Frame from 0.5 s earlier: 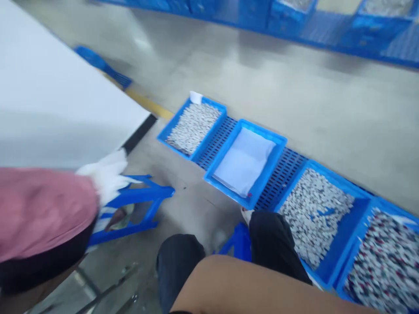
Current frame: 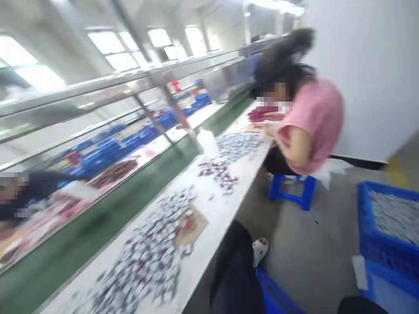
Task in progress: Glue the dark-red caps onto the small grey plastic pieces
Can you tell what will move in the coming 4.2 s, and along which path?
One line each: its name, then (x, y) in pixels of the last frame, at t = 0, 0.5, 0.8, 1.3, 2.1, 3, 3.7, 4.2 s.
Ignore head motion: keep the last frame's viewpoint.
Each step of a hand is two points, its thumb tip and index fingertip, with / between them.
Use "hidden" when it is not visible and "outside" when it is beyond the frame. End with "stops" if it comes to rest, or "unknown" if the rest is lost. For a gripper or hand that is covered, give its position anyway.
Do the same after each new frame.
handful of small grey plastic pieces: hidden outside outside outside (100, 308) outside stops

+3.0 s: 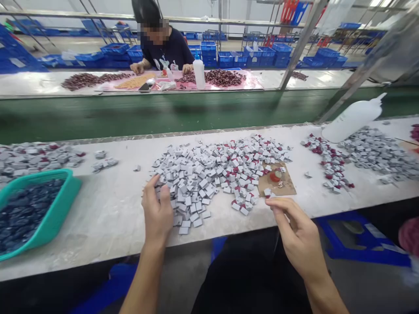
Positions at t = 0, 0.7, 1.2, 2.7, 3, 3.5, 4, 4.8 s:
small grey piece with dark-red cap: hidden hidden hidden (336, 168) (332, 166) (328, 164) (321, 185) (314, 182)
left hand: (166, 183)/(161, 174) (187, 233)/(185, 229) (196, 226)/(198, 221) unknown
right hand: (272, 205)/(263, 204) (223, 229)/(212, 221) (236, 224)/(229, 212) (325, 165)/(327, 164) (319, 160)/(324, 159) (333, 160)/(329, 165) (315, 187)/(315, 183) (316, 183)/(310, 180)

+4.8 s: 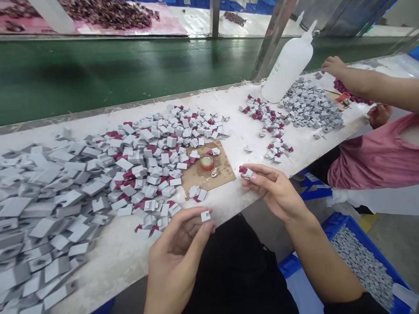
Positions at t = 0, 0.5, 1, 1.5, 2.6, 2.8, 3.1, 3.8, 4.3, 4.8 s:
small grey plastic piece: (206, 215) (198, 218) (195, 219) (184, 199) (215, 171) (221, 144) (251, 108) (286, 102) (275, 123) (203, 126)
small grey piece with dark-red cap: (247, 173) (219, 167) (208, 167) (214, 171) (231, 169) (237, 146) (268, 104) (304, 94) (290, 121) (225, 123)
left hand: (213, 218)/(206, 214) (208, 219)/(208, 212) (210, 219)/(210, 213) (207, 196)/(204, 189) (228, 186)/(222, 183) (231, 168)/(223, 170) (244, 151)/(236, 154) (265, 145)/(259, 144) (260, 154)/(252, 153) (221, 154)/(217, 151)
right hand: (248, 175)/(245, 168) (222, 170)/(222, 161) (216, 168)/(212, 161) (219, 171)/(216, 159) (224, 188)/(219, 180) (228, 172)/(223, 166) (242, 150)/(238, 147) (265, 143)/(262, 136) (262, 153)/(262, 145) (228, 152)/(227, 145)

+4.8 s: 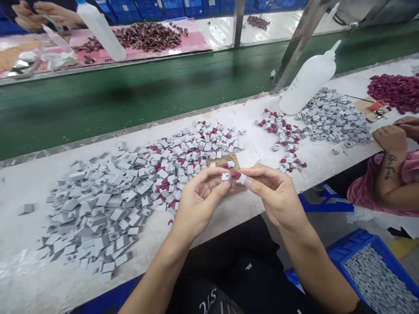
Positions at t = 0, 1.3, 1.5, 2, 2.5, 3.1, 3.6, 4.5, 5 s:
small grey plastic piece: (226, 176) (117, 145) (141, 127) (177, 100) (166, 99) (138, 98) stops
small grey piece with dark-red cap: (240, 177) (127, 142) (150, 127) (180, 98) (169, 97) (141, 95) stops
pair of small grey capped pieces: (273, 74) (273, 74) (273, 74) (246, 81) (232, 94) (265, 137) (259, 144) hidden hidden
left hand: (236, 179)/(233, 174) (170, 161)/(175, 165) (178, 142)/(181, 148) (181, 99)/(177, 101) unknown
right hand: (241, 178)/(241, 173) (192, 143)/(191, 145) (215, 121)/(213, 117) (232, 81)/(240, 76) (230, 96)/(232, 96) (263, 136)/(258, 140) (255, 143)/(256, 141) (212, 208)/(209, 196) (208, 204)/(202, 191)

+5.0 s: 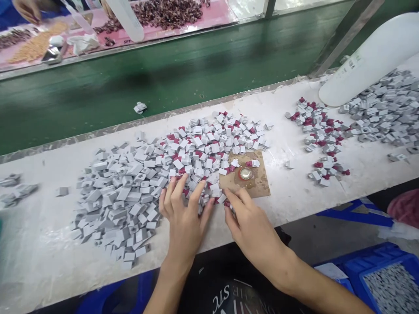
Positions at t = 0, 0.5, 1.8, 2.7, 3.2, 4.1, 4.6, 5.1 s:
stained brown cardboard square: (245, 176) (245, 176) (253, 176) (247, 189) (247, 195) (261, 198) (258, 202) (258, 202)
small red glue dish: (245, 174) (245, 174) (252, 174) (245, 190) (246, 196) (265, 198) (261, 201) (261, 201)
left hand: (209, 198)/(207, 183) (216, 199)/(222, 187) (224, 169)/(223, 164) (224, 170)/(220, 166) (224, 171)/(220, 170) (234, 199)/(232, 205) (233, 208)/(231, 210) (204, 216)/(202, 200)
right hand: (228, 207)/(221, 191) (256, 220)/(234, 198) (284, 187)/(265, 186) (265, 169)/(259, 173) (266, 179)/(267, 185) (278, 171)/(277, 177) (278, 153)/(274, 151) (262, 90)/(254, 80)

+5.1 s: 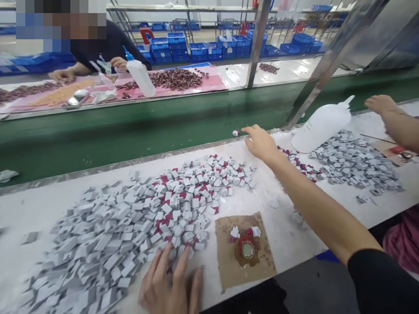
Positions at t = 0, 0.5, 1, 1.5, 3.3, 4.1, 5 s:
small grey piece with dark-red cap: (236, 133) (234, 140) (262, 196) (285, 239) (266, 256) (260, 259) (275, 251)
small grey plastic piece: hidden hidden hidden hidden hidden (223, 263) (260, 242)
left hand: (190, 268)/(190, 248) (200, 244)/(200, 228) (199, 245)/(197, 232) (195, 259)/(196, 260) unknown
right hand: (249, 140)/(242, 132) (234, 142)/(229, 140) (259, 200)/(258, 192) (283, 237)/(281, 227) (272, 256)/(268, 252) (267, 259)/(260, 257) (279, 250)/(276, 239)

